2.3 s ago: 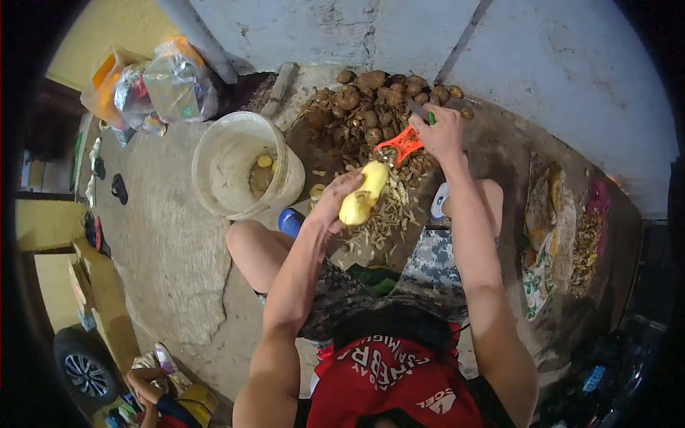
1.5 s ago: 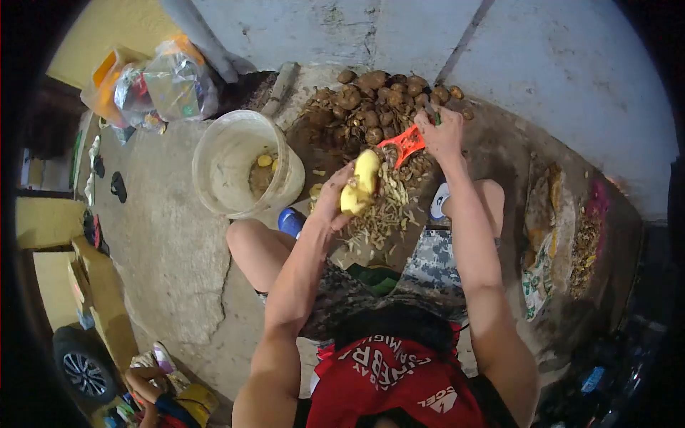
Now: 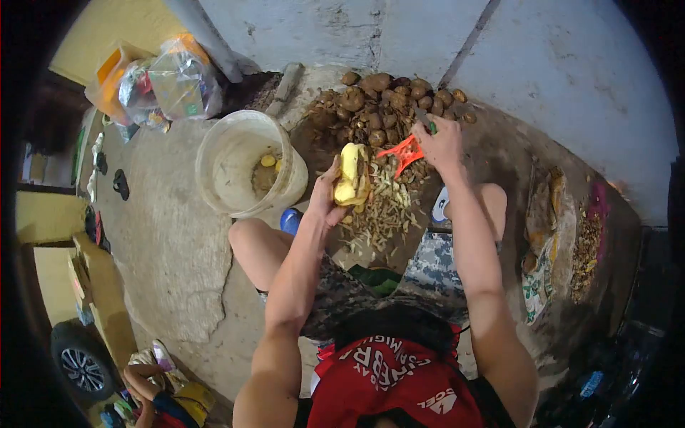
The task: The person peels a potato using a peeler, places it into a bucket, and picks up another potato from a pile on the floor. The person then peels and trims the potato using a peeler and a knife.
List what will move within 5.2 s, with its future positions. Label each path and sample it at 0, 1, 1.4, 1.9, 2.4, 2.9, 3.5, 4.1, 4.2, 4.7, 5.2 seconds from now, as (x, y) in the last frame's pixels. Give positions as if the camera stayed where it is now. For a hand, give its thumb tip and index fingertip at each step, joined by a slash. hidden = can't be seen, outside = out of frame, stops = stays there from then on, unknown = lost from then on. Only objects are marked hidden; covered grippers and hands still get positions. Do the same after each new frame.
large partly peeled potato: (352, 175) (363, 180) (360, 179) (354, 165) (358, 169) (372, 183) (379, 186) (346, 160) (344, 158) stops
orange peeler: (405, 153) (387, 176) (408, 154) (377, 200) (405, 170) (410, 162) (407, 162) (406, 173) (396, 183) (395, 189) (384, 206)
green-handled knife: (429, 124) (409, 149) (427, 123) (383, 166) (422, 135) (432, 127) (428, 126) (416, 140) (407, 146) (409, 153) (394, 171)
left hand: (336, 158)/(358, 160) (352, 163)/(369, 168) (364, 176)/(366, 162) (368, 180)/(353, 151) (366, 188)/(358, 156) (384, 204)/(380, 171) (385, 204)/(383, 173) (341, 168)/(328, 141) (342, 167)/(328, 142) (346, 172)/(326, 143) (347, 177)/(324, 146)
right hand: (409, 128)/(422, 120) (394, 150)/(401, 135) (415, 126)/(425, 117) (375, 174)/(389, 167) (404, 143)/(417, 145) (414, 125)/(425, 125) (408, 131)/(417, 131) (408, 143)/(420, 143) (395, 155)/(407, 150) (394, 159)/(406, 147) (386, 182)/(390, 163)

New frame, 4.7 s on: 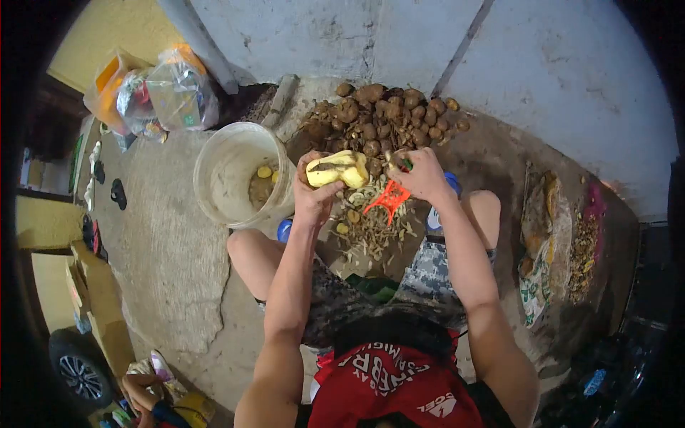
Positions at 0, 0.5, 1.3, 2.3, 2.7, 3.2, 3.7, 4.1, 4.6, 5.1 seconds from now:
large partly peeled potato: (337, 170) (335, 172) (348, 173) (359, 188) (360, 185) (362, 179) (344, 175) (356, 193) (317, 168) (330, 173)
orange peeler: (390, 198) (379, 215) (368, 210) (396, 174) (397, 170) (391, 176) (396, 183) (396, 180) (380, 182) hidden
green-handled knife: (402, 163) (388, 181) (380, 173) (428, 138) (430, 134) (427, 142) (415, 146) (425, 143) (399, 155) (364, 174)
left hand: (342, 183)/(322, 155) (343, 188)/(320, 158) (349, 185)/(337, 166) (362, 203)/(352, 176) (358, 198)/(352, 174) (355, 192)/(354, 171) (353, 192)/(332, 164) (363, 208)/(352, 178) (292, 163)/(311, 148) (301, 159)/(326, 153)
right hand: (388, 169)/(400, 157) (381, 192)/(385, 173) (371, 188)/(389, 182) (405, 137)/(415, 145) (405, 134)/(413, 140) (402, 138)/(412, 144) (401, 152)/(412, 146) (405, 145)/(413, 143) (389, 157)/(403, 156) (343, 213)/(373, 177)

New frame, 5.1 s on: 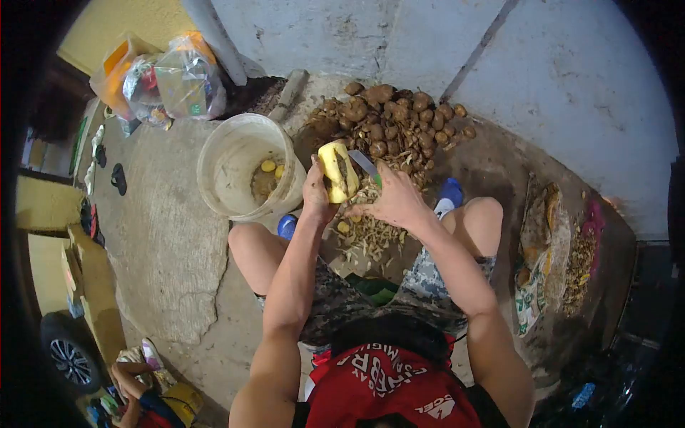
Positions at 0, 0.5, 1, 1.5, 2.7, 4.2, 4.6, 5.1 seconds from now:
large partly peeled potato: (338, 171) (350, 178) (345, 175) (332, 170) (346, 185) (352, 169) (345, 162) (337, 158)
green-handled knife: (374, 174) (375, 167) (372, 179) (366, 186) (387, 190) (379, 168) (372, 177) (366, 181)
left hand: (311, 155)/(336, 150) (328, 158)/(352, 158) (322, 157)/(343, 154) (305, 160)/(329, 152) (333, 173)/(349, 172) (342, 166)/(351, 154) (330, 162)/(344, 152) (325, 158)/(335, 147)
right hand: (350, 213)/(381, 178) (354, 213)/(384, 170) (353, 212)/(382, 182) (356, 200)/(374, 183) (377, 199)/(391, 185) (356, 205)/(386, 172) (362, 194)/(382, 179) (351, 186)/(373, 187)

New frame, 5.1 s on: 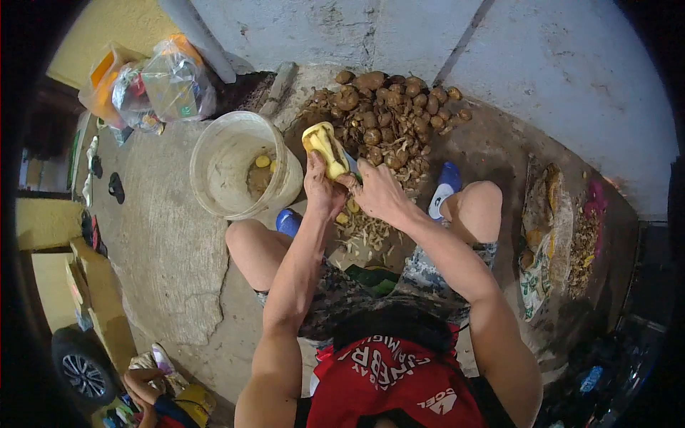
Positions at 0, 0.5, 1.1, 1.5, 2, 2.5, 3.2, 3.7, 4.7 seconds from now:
large partly peeled potato: (325, 150) (325, 150) (325, 149) (327, 149) (327, 149) (328, 150) (340, 163) (343, 165) (336, 145)
green-handled knife: (356, 171) (355, 173) (359, 173) (362, 168) (364, 165) (367, 163) (369, 161) (415, 134) (384, 148)
left hand: (312, 151)/(322, 139) (313, 150)/(319, 139) (319, 149)/(313, 135) (325, 149)/(307, 132) (331, 148)/(305, 126) (334, 145)/(313, 127) (336, 152)/(341, 145) (336, 155)/(347, 151) (320, 148)/(333, 136)
right hand: (342, 178)/(365, 177) (340, 177)/(359, 180) (346, 172)/(362, 167) (346, 173)/(364, 161) (349, 171)/(370, 163) (353, 167)/(377, 161) (353, 183)/(366, 160) (396, 145)/(403, 138) (354, 183)/(382, 150)

